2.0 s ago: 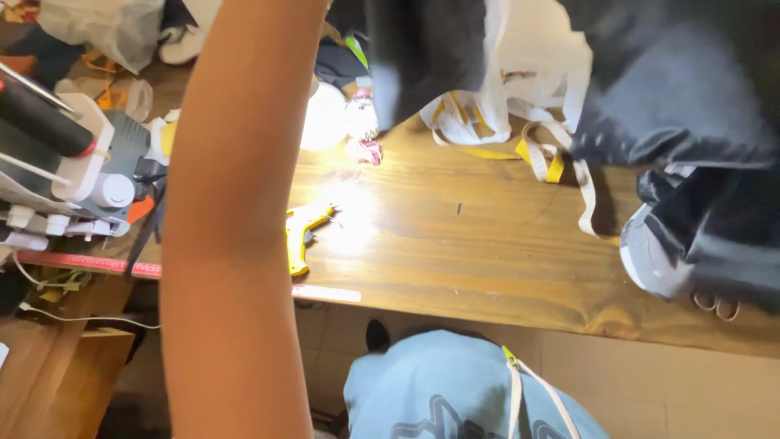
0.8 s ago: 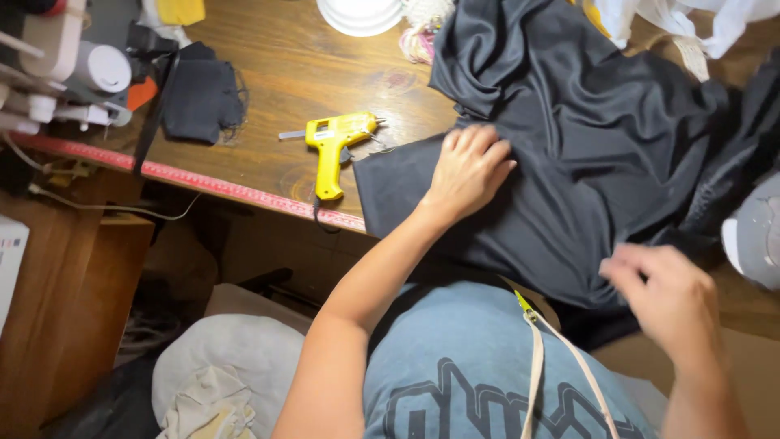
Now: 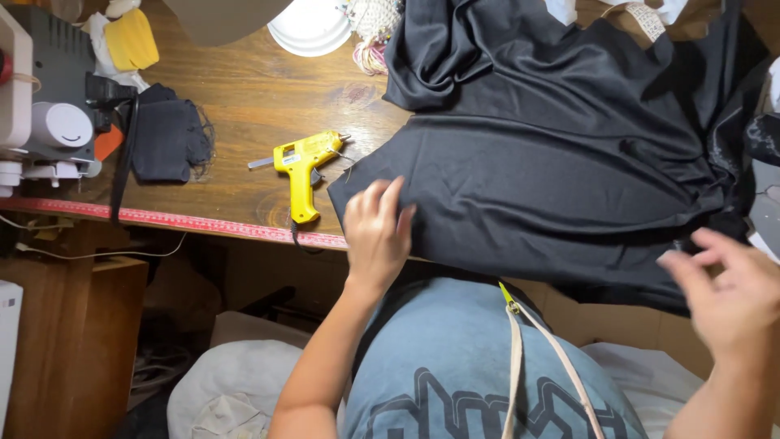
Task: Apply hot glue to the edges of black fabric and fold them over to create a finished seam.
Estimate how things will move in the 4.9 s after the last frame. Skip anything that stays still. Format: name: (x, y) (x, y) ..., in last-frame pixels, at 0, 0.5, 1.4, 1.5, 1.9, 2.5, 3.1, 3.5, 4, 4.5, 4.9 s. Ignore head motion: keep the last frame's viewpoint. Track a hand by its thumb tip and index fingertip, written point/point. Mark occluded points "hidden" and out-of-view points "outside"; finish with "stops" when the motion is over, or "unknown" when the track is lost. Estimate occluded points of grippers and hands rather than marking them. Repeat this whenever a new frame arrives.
large black satin fabric: (567, 140) (556, 144) (583, 149) (578, 148) (543, 137) (568, 142) (598, 157) (585, 159) (549, 145) (551, 138) (549, 149)
left hand: (416, 209)/(401, 179) (383, 241)/(390, 236) (522, 180)/(530, 150) (518, 184)/(523, 137) (450, 178)/(443, 119) (390, 105)/(395, 67) (553, 72)/(596, 43) (502, 152)/(501, 112) (486, 148)/(489, 89) (428, 240)/(427, 238) (410, 279)/(407, 254)
right hand: (666, 251)/(693, 234) (532, 273)/(528, 268) (650, 257)/(688, 244) (647, 238)/(680, 230) (643, 209)/(665, 201) (700, 255)/(708, 249) (627, 257)/(633, 261) (622, 260)/(642, 248) (624, 225)/(629, 216) (611, 202)/(616, 175) (604, 228)/(614, 201)

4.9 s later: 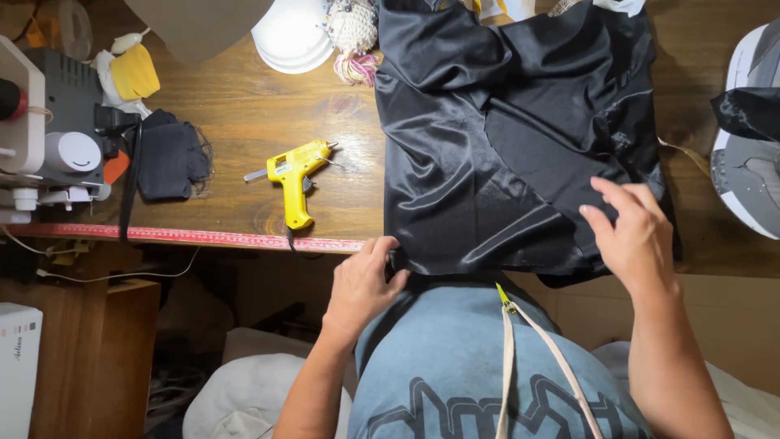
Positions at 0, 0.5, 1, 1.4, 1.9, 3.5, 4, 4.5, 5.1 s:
large black satin fabric: (524, 134) (530, 124) (522, 115) (512, 115) (514, 118) (542, 115) (532, 115) (536, 102) (535, 104)
left hand: (401, 271)/(396, 246) (450, 118)/(442, 85) (429, 214)/(420, 182) (408, 218)/(396, 216) (411, 217)/(394, 212) outside (436, 39)/(427, 28) (449, 16)/outside (427, 156)/(422, 125)
right hand: (588, 209)/(595, 180) (611, 193)/(618, 165) (562, 203)/(580, 200) (560, 204)/(569, 205) (580, 214)/(584, 217) (578, 216)/(588, 215) (544, 198)/(547, 177) (543, 200)/(548, 173) (507, 74)/(512, 79)

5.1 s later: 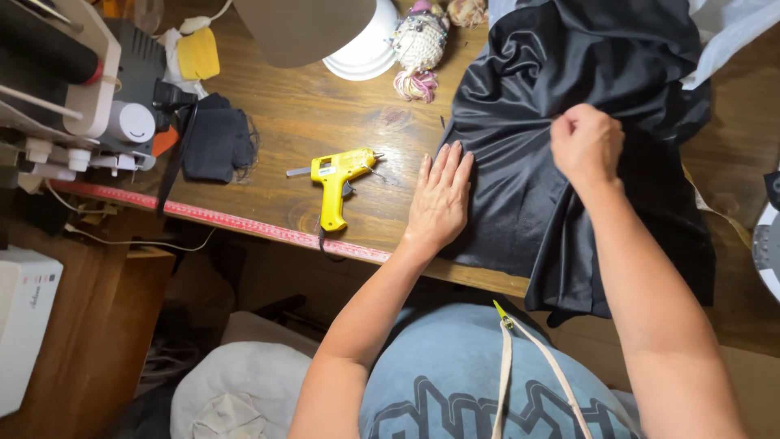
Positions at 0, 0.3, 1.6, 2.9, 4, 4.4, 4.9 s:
small black fabric panel: hidden hidden (596, 268) (442, 223) (469, 220) stops
left hand: (468, 184)/(468, 154) (445, 135)/(450, 122) (503, 291)/(497, 292) (344, 207)/(337, 173) (394, 215)/(476, 172) (444, 302)/(453, 304) (403, 215)/(385, 187)
right hand: (559, 117)/(563, 122) (558, 138)/(573, 125) (656, 224)/(660, 219) (538, 165)/(545, 162) (533, 163)/(525, 150) (524, 175)/(516, 165) (519, 180)/(528, 163)

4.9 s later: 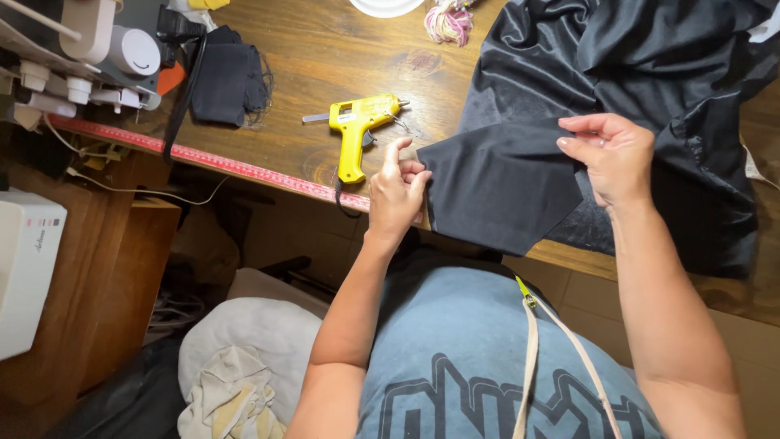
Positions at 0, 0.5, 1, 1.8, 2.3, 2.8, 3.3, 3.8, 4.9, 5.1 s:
small black fabric panel: (502, 183) (506, 192) (516, 197) (527, 206) (696, 214) (521, 164) (518, 164) (524, 166) stops
left hand: (428, 175)/(411, 142) (431, 178)/(420, 155) (444, 168)/(433, 170) (425, 176)/(445, 174) (521, 244)/(539, 245) (444, 207)/(445, 202) (444, 197)/(439, 183) (453, 199)/(438, 179) (461, 177)/(449, 151) (462, 176)/(452, 151)
right hand: (557, 141)/(569, 123) (568, 151)/(588, 134) (579, 167)/(598, 157) (611, 164)/(623, 169) (685, 57)/(709, 48) (613, 157)/(609, 150) (601, 236)/(614, 231) (618, 239)/(627, 239) (609, 225)/(618, 222) (609, 225)/(618, 224)

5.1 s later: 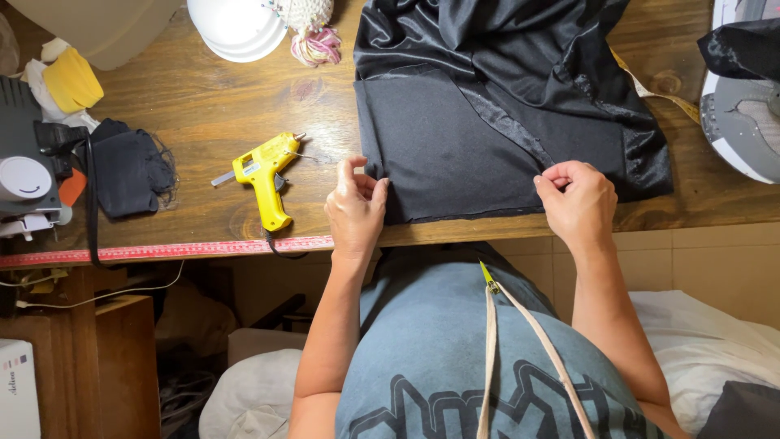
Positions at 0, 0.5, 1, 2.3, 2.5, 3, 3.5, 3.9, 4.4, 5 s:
large black satin fabric: (518, 76) (518, 76) (518, 76) (518, 76) (518, 76) (486, 64) (475, 57) (462, 82) (449, 85) (446, 85)
small black fabric panel: (445, 152) (457, 152) (463, 151) (460, 154) (463, 149) (459, 148) (452, 146) (443, 148) (430, 150) (436, 140)
left hand: (384, 184)/(365, 165) (400, 178)/(384, 158) (403, 173)/(385, 159) (403, 178)/(385, 162) (368, 185)/(361, 177) (392, 209)/(375, 213) (382, 218)/(379, 225) (373, 219)/(374, 225) (364, 229)/(363, 232) (367, 234)/(371, 217)
right hand: (540, 182)/(547, 179) (559, 188)/(569, 179) (576, 168)/(571, 166) (558, 173)/(563, 166) (558, 171)/(565, 162) (478, 101)/(474, 100) (375, 61)/(366, 52) (374, 48)/(371, 41) (362, 50)/(362, 42) (360, 47)/(358, 37)

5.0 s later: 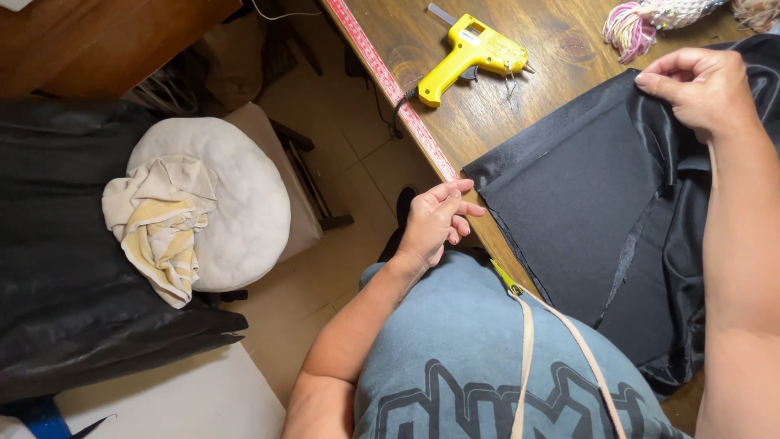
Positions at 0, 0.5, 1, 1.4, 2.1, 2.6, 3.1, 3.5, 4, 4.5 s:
large black satin fabric: (676, 195) (676, 193) (682, 189) (673, 186) (670, 189) (663, 189) (642, 185) (664, 173) (674, 221) (664, 249)
small black fabric panel: (567, 201) (568, 199) (575, 196) (568, 188) (557, 183) (549, 176) (540, 174) (537, 171) (553, 197) (557, 204)
left hand: (459, 191)/(472, 185) (461, 188)/(471, 178) (482, 179)/(479, 186) (474, 165)/(471, 168) (472, 159)/(457, 162) (465, 151)/(456, 160) (456, 142)/(457, 130) (466, 144)/(456, 121) (473, 174)/(484, 155) (483, 175)/(469, 172)
right hand: (634, 79)/(645, 73) (635, 81)/(645, 75) (640, 74)/(650, 66) (635, 64)/(647, 56) (622, 70)/(626, 47) (620, 58)/(630, 60) (606, 57)/(625, 53) (638, 202)/(640, 190) (591, 296)/(632, 260) (601, 313)/(612, 300)

